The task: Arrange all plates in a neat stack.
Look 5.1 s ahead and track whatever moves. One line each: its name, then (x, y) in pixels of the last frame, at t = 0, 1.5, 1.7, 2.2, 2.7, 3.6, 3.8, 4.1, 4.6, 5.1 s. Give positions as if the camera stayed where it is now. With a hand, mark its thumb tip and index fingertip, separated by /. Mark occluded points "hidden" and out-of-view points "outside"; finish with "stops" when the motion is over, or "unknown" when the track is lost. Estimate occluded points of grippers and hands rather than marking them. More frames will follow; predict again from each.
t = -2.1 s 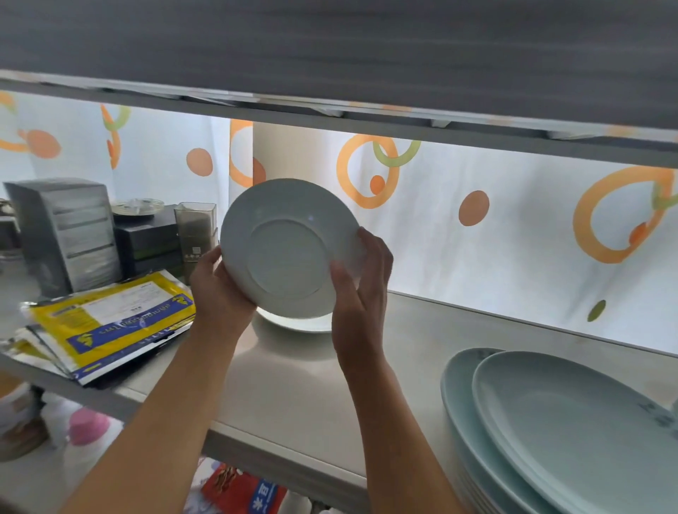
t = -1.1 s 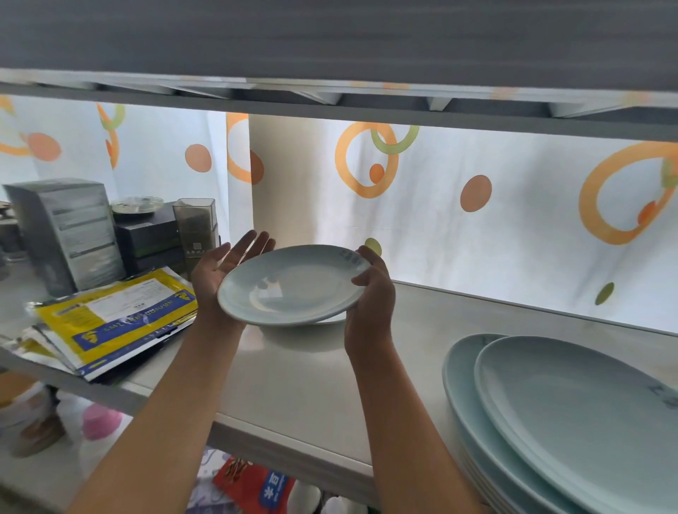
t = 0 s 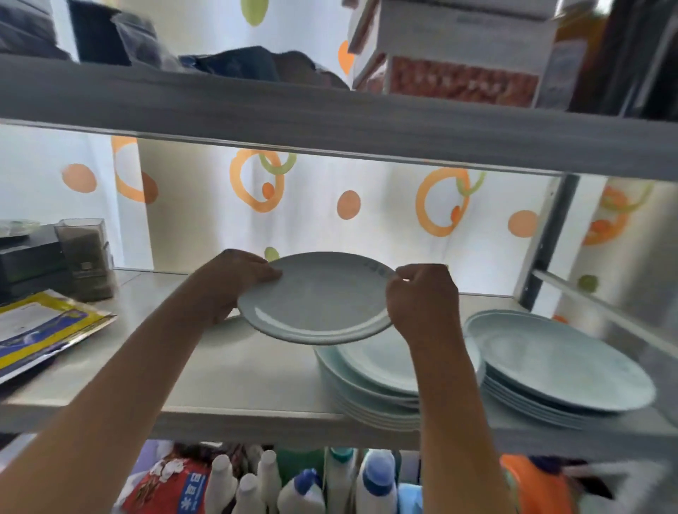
pale blue plate: (319, 298) (382, 341) stops
pale blue plate: (192, 301) (192, 301) (200, 292) (207, 281) (199, 279) (178, 258) (224, 238) (328, 227) (498, 273) (546, 312)
left hand: (282, 274)/(279, 280) (187, 307)/(186, 309) (170, 294)/(145, 298) (156, 293)/(143, 282) (137, 283)/(133, 275) (107, 264)/(112, 266) (141, 246)/(152, 245) (245, 233)/(250, 236) (423, 256)/(426, 259) (488, 306)/(469, 303)
right hand: (400, 286)/(405, 298) (181, 289)/(187, 275) (233, 297)/(245, 292) (250, 297)/(244, 303) (254, 289)/(251, 278) (233, 280)/(230, 293) (273, 249)/(267, 263) (374, 237)/(368, 254) (541, 300)/(548, 304) (589, 342)/(596, 337)

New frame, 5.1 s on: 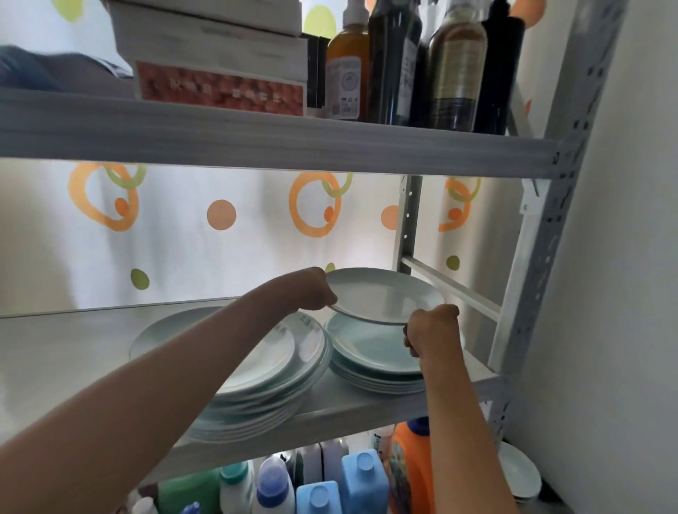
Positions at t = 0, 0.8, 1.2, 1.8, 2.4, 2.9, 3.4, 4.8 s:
pale blue plate: (249, 358) (249, 358) (249, 358) (230, 348) (232, 352) (238, 361) (236, 359) (200, 311)
pale blue plate: (383, 295) (382, 318) stops
taller stack of pale blue plates: (254, 387) (254, 387) (254, 387) (238, 381) (239, 381) (240, 386) (237, 385) (203, 330)
left hand: (334, 298)/(322, 298) (335, 291)/(334, 298) (274, 293)/(272, 296) (193, 328)/(178, 306) (183, 327)/(179, 316) (184, 344)/(184, 332) (173, 366)/(178, 334) (193, 311)/(211, 297)
right hand: (412, 316)/(423, 310) (433, 314)/(438, 313) (319, 336)/(320, 311) (308, 356)/(315, 315) (298, 349)/(316, 321) (296, 353)/(310, 330) (288, 365)/(305, 328) (272, 303)/(281, 286)

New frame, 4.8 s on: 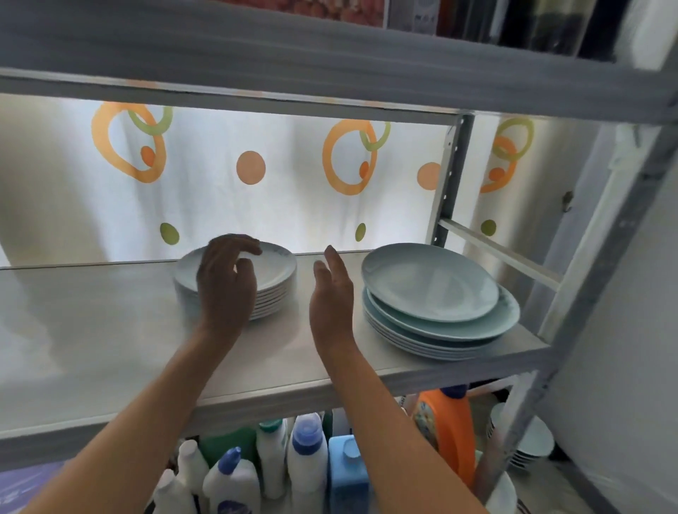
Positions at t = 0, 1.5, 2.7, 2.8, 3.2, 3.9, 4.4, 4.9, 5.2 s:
pale blue plate: (249, 266) (249, 266) (249, 266) (249, 266) (249, 266) (249, 266) (249, 266) (255, 277) (299, 290)
pale blue plate: (430, 282) (427, 300) (424, 298) (421, 290) (409, 248) (405, 241) stops
taller stack of pale blue plates: (257, 291) (257, 291) (257, 291) (257, 291) (257, 291) (257, 291) (257, 291) (257, 297) (300, 311)
shorter stack of pale blue plates: (436, 313) (427, 318) (424, 315) (420, 308) (408, 261) (404, 253) stops
left hand: (237, 267)/(256, 254) (374, 249)/(382, 263) (370, 281)/(374, 262) (366, 275)/(366, 256) (368, 250)/(363, 242) (362, 229)/(368, 230) (218, 244)/(228, 241) (203, 289)/(211, 278) (246, 294)/(234, 272)
right hand: (319, 262)/(326, 244) (484, 308)/(497, 290) (471, 312)/(482, 285) (466, 301)/(473, 276) (443, 260)/(439, 250) (457, 232)/(455, 232) (291, 258)/(302, 256) (303, 287)/(304, 271) (350, 300)/(360, 275)

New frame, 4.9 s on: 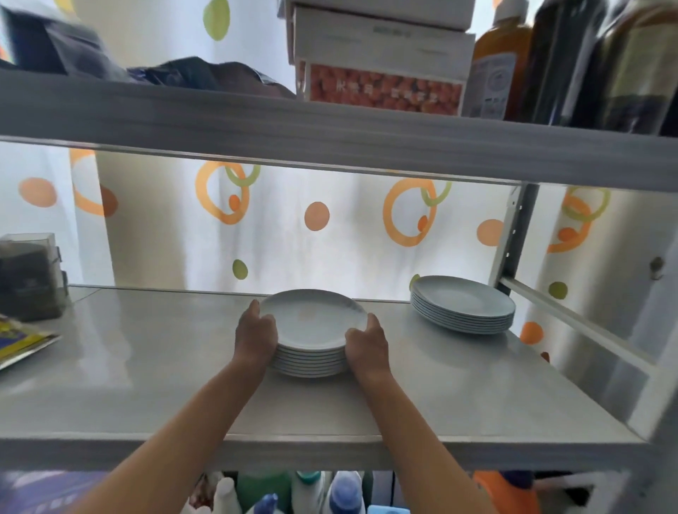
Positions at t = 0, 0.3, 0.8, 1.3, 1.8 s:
pale blue plate: (312, 319) (353, 336) (365, 293) (371, 287) (373, 287)
taller stack of pale blue plates: (312, 338) (352, 358) (364, 310) (370, 303) (373, 303)
left hand: (265, 325)/(272, 315) (303, 335)/(294, 312) (328, 294)/(319, 291) (342, 282)/(329, 275) (342, 281)/(332, 269)
right hand: (356, 334)/(357, 317) (403, 353)/(415, 328) (405, 308)/(418, 310) (407, 296)/(413, 302) (407, 294)/(414, 302)

